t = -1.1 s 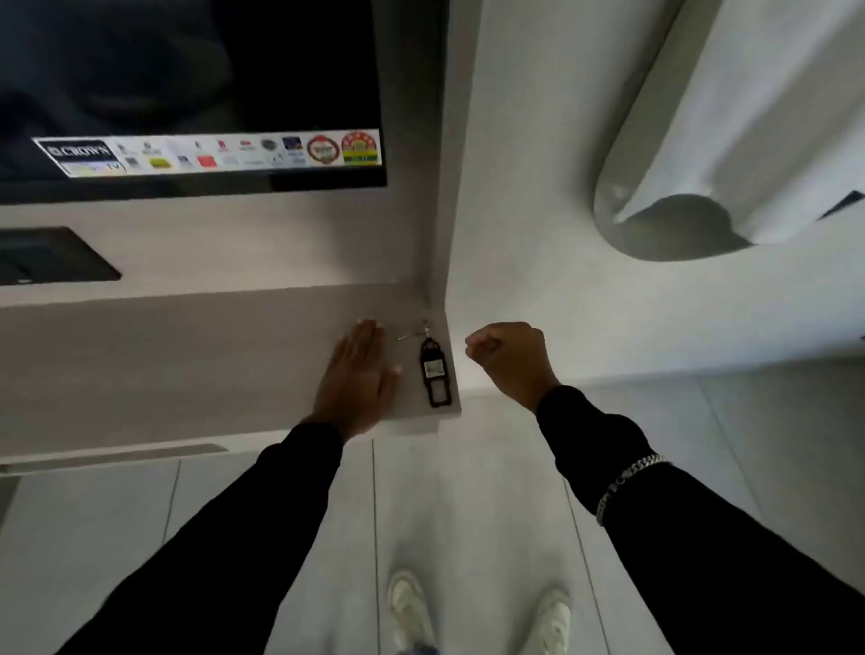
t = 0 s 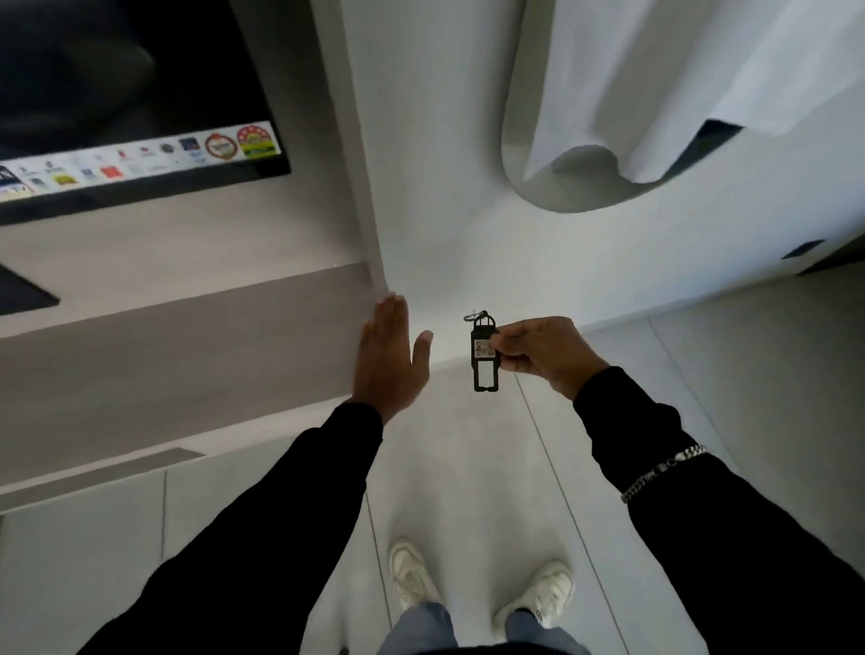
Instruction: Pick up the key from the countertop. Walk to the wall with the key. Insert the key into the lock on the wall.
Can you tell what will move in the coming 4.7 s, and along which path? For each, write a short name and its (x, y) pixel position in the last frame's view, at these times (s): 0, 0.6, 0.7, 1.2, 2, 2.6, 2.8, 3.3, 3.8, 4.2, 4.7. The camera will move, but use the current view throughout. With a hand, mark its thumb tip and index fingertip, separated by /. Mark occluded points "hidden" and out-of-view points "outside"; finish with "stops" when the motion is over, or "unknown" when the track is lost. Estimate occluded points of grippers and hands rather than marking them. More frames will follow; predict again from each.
black key fob with metal keys: (484, 351) outside outside outside outside outside outside outside outside outside outside
left hand: (427, 333)/(401, 298) (818, 332)/(798, 271) outside outside outside outside outside outside outside outside outside
right hand: (497, 342)/(498, 340) outside outside outside outside outside outside outside outside outside outside

